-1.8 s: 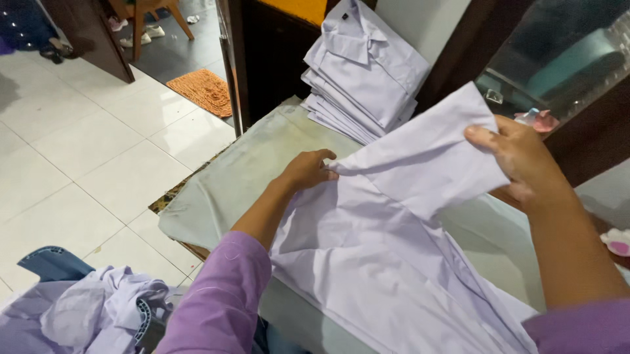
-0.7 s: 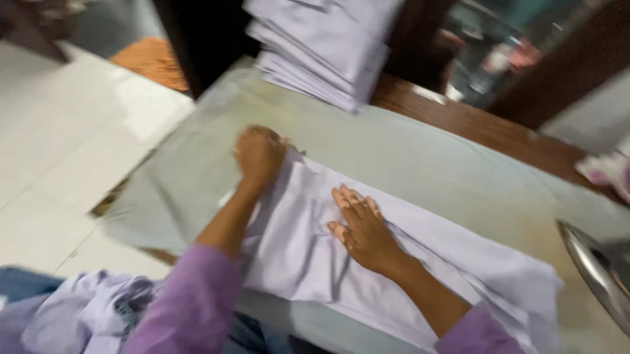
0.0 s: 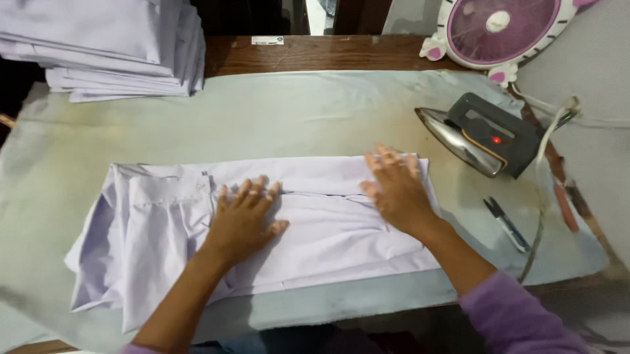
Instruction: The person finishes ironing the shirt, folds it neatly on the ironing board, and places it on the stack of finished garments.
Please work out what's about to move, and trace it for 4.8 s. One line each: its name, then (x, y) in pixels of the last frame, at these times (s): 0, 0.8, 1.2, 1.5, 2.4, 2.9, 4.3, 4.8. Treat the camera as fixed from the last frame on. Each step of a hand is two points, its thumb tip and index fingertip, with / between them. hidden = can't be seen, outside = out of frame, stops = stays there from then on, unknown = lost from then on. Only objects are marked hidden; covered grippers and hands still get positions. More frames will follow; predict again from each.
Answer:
lavender long-sleeved shirt: (271, 226) (278, 222) (274, 214) (283, 217) (269, 223) (268, 227) (268, 219) (265, 220)
left hand: (279, 226)/(275, 187) (134, 301)/(112, 276) (175, 221)/(163, 180) (191, 169)/(171, 174) (263, 216)/(268, 191) (256, 214)/(263, 188) (273, 217)/(265, 189) (313, 210)/(299, 180)
right hand: (375, 190)/(373, 171) (189, 183)/(193, 172) (406, 109)/(416, 118) (419, 181)/(423, 181) (438, 325)/(423, 340) (359, 321)/(380, 337) (371, 196)/(367, 192) (383, 201)/(381, 199)

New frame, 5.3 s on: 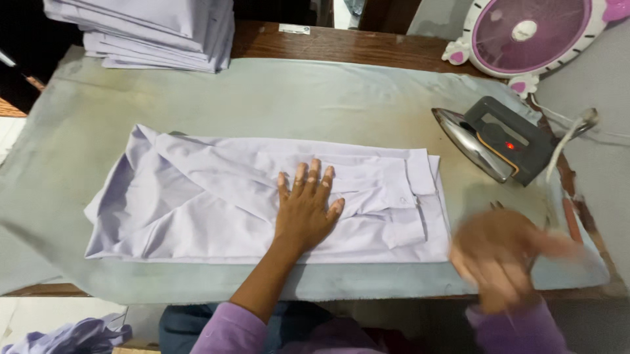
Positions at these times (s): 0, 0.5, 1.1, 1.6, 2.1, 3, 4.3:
black thread snips: (498, 207) (498, 207) (498, 207) (498, 207) (491, 229) (410, 214) (462, 196)
left hand: (344, 207)/(332, 174) outside (387, 215)/(391, 198) (376, 197)/(380, 182) (361, 202)/(372, 201) (374, 190)/(373, 195) (395, 224)/(393, 215)
right hand: (511, 234)/(502, 241) (424, 235)/(417, 232) (395, 216)/(399, 213) (424, 255)/(420, 267) (493, 241)/(495, 232) (410, 204)/(387, 204) (431, 204)/(432, 198)

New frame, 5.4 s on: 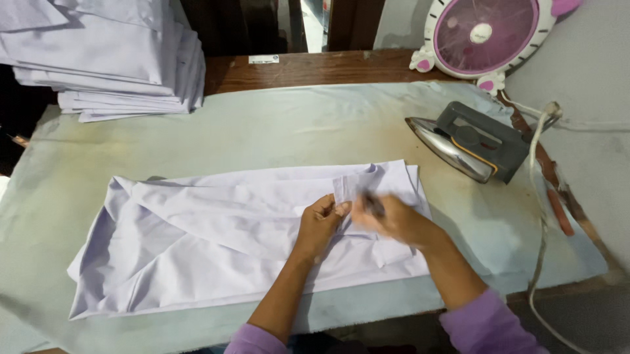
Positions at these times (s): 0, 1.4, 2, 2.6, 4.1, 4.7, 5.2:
black thread snips: (372, 205) (388, 212) (373, 189) (374, 187) (380, 206) (352, 224) (363, 207)
left hand: (354, 210)/(354, 201) (357, 217)/(356, 203) (359, 218)/(355, 206) (350, 210)/(349, 198) (348, 218)/(354, 215) (343, 209)/(348, 209) (341, 207)/(346, 206)
right hand: (362, 214)/(362, 219) (379, 221)/(380, 228) (358, 195)/(357, 190) (359, 195)/(357, 197) (383, 217)/(375, 219) (346, 234)/(345, 227) (358, 219)/(367, 209)

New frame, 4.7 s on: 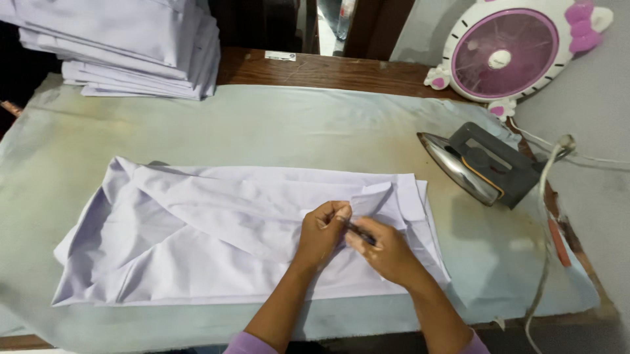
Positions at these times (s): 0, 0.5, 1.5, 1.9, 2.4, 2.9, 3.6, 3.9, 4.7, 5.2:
lavender long-sleeved shirt: (251, 234) (246, 234) (246, 233) (244, 234) (239, 233) (244, 227) (260, 243) (260, 243) (282, 228) (278, 234)
black thread snips: (358, 232) (369, 216) (363, 211) (395, 217) (391, 222) (412, 245) (335, 333) outside hidden hidden
left hand: (350, 216)/(355, 216) (348, 214)/(353, 214) (354, 217)/(359, 213) (360, 222)/(363, 218) (370, 232)/(371, 225) (354, 220)/(359, 222) outside (178, 341)/(178, 326) (203, 191)/(188, 173) (131, 179)/(130, 155)
right hand: (351, 242)/(350, 234) (364, 227)/(373, 218) (357, 219)/(364, 217) (384, 228)/(390, 222) (389, 232)/(393, 223) (391, 257)/(390, 252) (338, 330)/(313, 328) (362, 353)/outside (340, 228)/(360, 195) (348, 220)/(361, 192)

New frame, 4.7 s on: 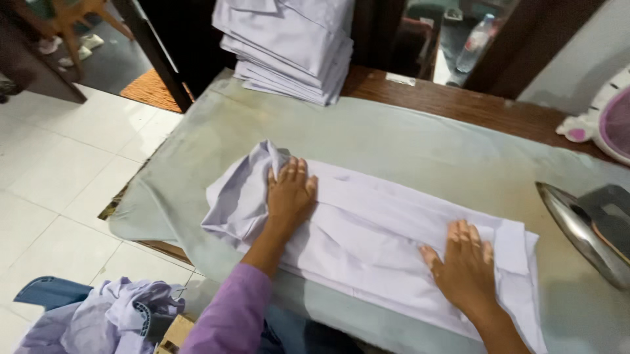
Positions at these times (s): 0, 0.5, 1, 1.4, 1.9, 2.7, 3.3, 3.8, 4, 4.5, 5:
lavender long-sleeved shirt: (369, 236) (364, 240) (359, 248) (353, 245) (327, 236) (311, 228) (346, 237) (351, 233) (341, 236) (372, 228) (266, 199)
gray electric iron: (594, 231) (594, 231) (594, 231) (605, 240) (397, 215) (368, 240) (426, 195) (488, 163) (495, 162) stops
left hand: (313, 183)/(304, 166) (264, 159)/(267, 140) (248, 149)/(231, 137) (334, 249)/(334, 226) (249, 236)/(230, 211) (279, 193)/(263, 169) (309, 204)/(304, 184) (312, 202)/(306, 181) (390, 224)/(387, 204) (483, 248)/(476, 228) (273, 157)/(263, 178)
right hand: (426, 255)/(455, 229) (436, 249)/(457, 226) (528, 224)/(510, 219) (598, 217)/(621, 221) (372, 191)/(396, 185) (341, 220)/(372, 212) (398, 188)/(423, 172) (470, 159)/(490, 115) (540, 292)/(542, 282) (543, 271)/(598, 266) (318, 174)/(304, 152)

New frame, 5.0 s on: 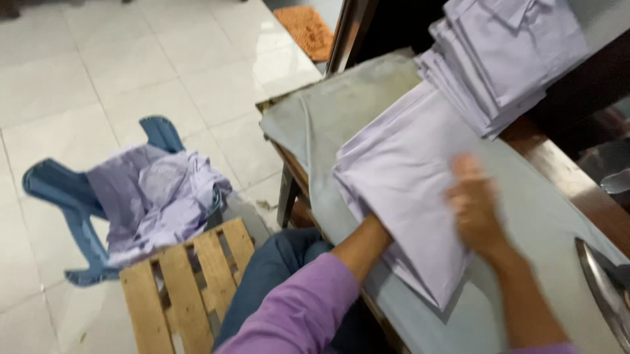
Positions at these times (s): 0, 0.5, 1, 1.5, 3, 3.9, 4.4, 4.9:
lavender long-sleeved shirt: (413, 187) (407, 198) (413, 203) (472, 264) (451, 242) (448, 270) (443, 265) (458, 270)
gray electric iron: (607, 290) (607, 290) (607, 290) outside (403, 262) (471, 221) (527, 320) (567, 335)
left hand: (462, 159)/(445, 172) (388, 128)/(397, 116) (376, 147)/(371, 134) (409, 194)/(402, 174) (287, 194)/(291, 183) (401, 249)/(391, 210) (451, 213)/(455, 195) (457, 214)/(460, 195)
right hand: (465, 197)/(467, 170) (412, 203)/(432, 185) (470, 249)/(479, 250) outside (388, 239)/(418, 237) (467, 193)/(489, 200) (532, 293)/(552, 297) (573, 308)/(608, 314)

